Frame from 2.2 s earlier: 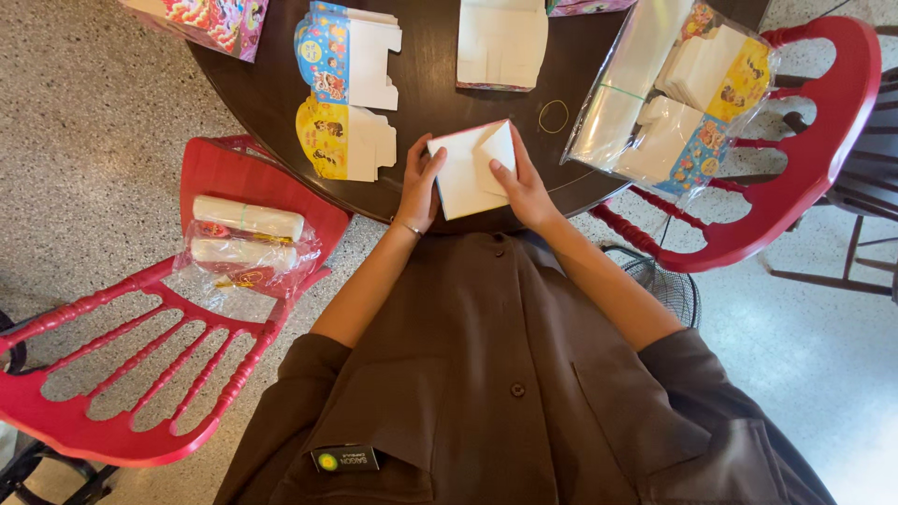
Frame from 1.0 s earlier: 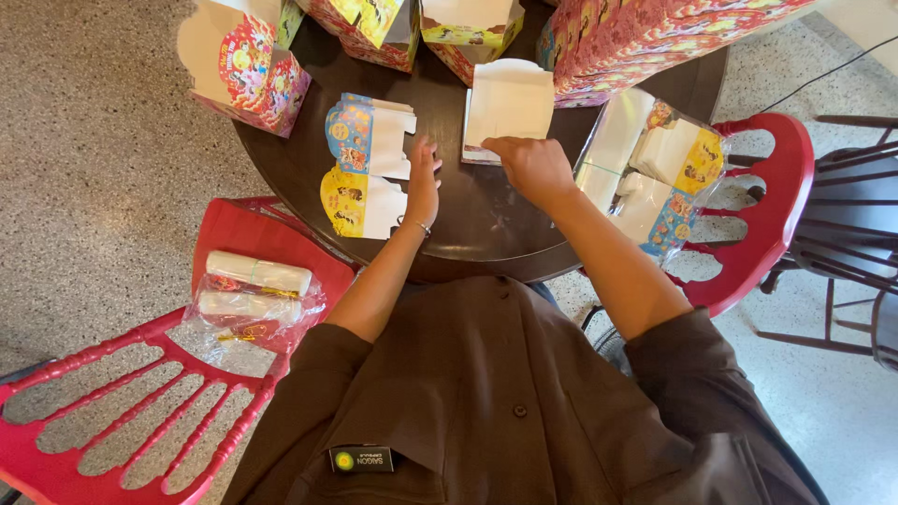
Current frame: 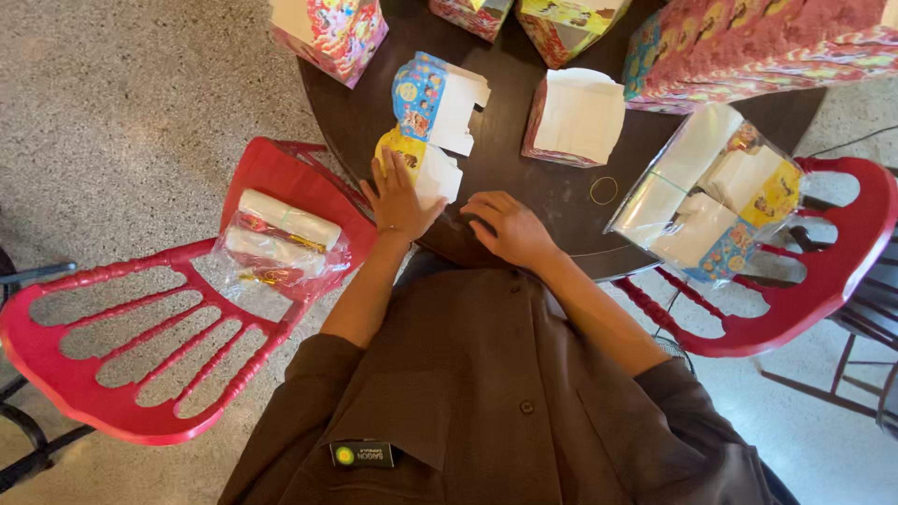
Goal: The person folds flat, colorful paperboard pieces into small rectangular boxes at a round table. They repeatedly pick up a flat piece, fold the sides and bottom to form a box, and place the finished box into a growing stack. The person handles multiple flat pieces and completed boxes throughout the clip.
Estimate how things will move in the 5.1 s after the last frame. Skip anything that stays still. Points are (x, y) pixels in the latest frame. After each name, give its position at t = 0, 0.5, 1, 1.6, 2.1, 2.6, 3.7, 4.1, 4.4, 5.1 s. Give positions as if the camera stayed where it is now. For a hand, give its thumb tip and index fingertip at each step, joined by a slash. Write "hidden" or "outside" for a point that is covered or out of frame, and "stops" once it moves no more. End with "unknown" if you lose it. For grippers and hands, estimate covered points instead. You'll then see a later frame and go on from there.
blue, yellow and pink foldable paperboard box: (428, 130) (433, 129) (457, 164) (476, 272) (500, 229) (505, 237) (506, 232) (504, 218) stops
left hand: (442, 198)/(392, 151) (408, 189)/(393, 150) (417, 215)/(401, 178) (432, 301)/(451, 270) (461, 219)/(459, 200) (467, 235)/(480, 211) (452, 227)/(445, 191) (486, 227)/(467, 182) (492, 221)/(456, 177) (488, 220)/(470, 187)
right hand: (473, 223)/(467, 208) (499, 218)/(498, 196) (455, 206)/(457, 189) (543, 281)/(526, 250) (552, 265)/(552, 244) (549, 246)/(549, 206) (554, 216)/(552, 208) (523, 228)/(546, 240) (525, 217)/(542, 234) (523, 229)/(523, 234)

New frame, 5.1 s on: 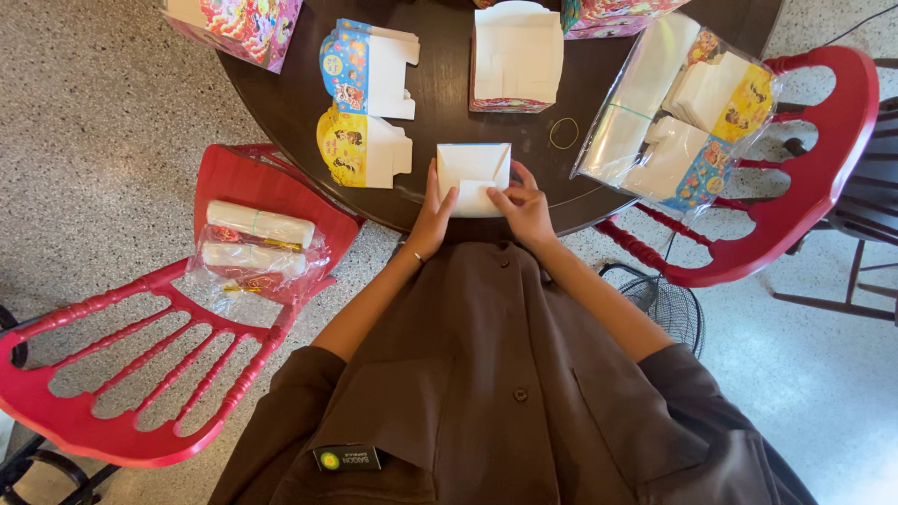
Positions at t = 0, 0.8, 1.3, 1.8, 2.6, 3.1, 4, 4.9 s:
blue, yellow and pink foldable paperboard box: (473, 178) (475, 173) (483, 204) (486, 200) (478, 186) (468, 179) (499, 179) (525, 112)
left hand: (456, 189)/(434, 158) (470, 175)/(425, 152) (470, 192)/(452, 173) (467, 183)/(452, 164) (449, 177)/(436, 149) (430, 168)/(417, 138) (470, 175)/(455, 127) (459, 108)/(446, 38)
right hand: (494, 192)/(496, 197) (494, 184)/(503, 188) (510, 215)/(524, 195) (510, 189)/(528, 161) (506, 162)/(514, 122) (503, 163)/(518, 113) (543, 151)/(557, 105) (578, 112)/(574, 81)

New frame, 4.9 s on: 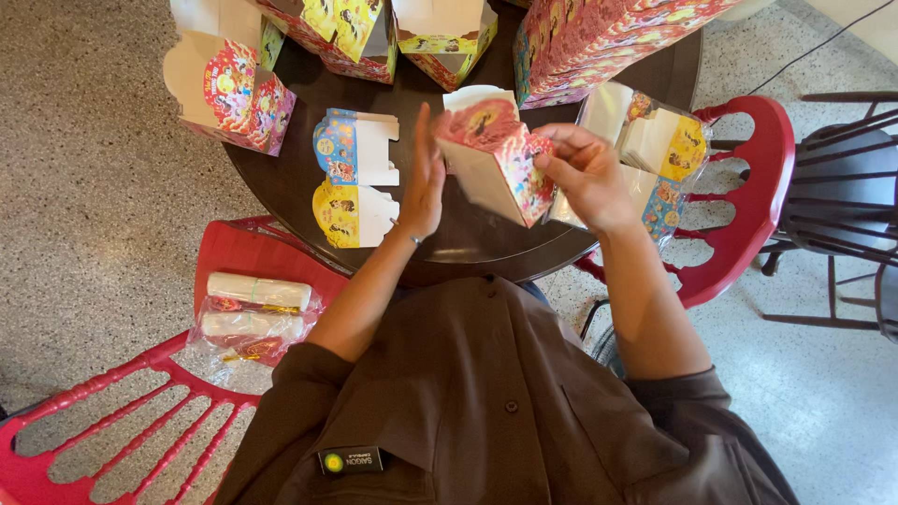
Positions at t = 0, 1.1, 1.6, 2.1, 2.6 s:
blue, yellow and pink foldable paperboard box: (492, 161) (493, 115) (508, 134) stops
flat blue and yellow paperboard piece: (355, 178) (355, 178) (379, 172) (393, 173) (416, 201)
left hand: (437, 161)/(423, 109) (440, 140)/(441, 120) (408, 230)/(364, 190) (393, 228)/(385, 210) (410, 271)/(391, 248)
right hand: (536, 157)/(529, 134) (488, 166)/(481, 144) (475, 256)/(467, 250) (476, 234)/(468, 228) (428, 238)/(417, 213)

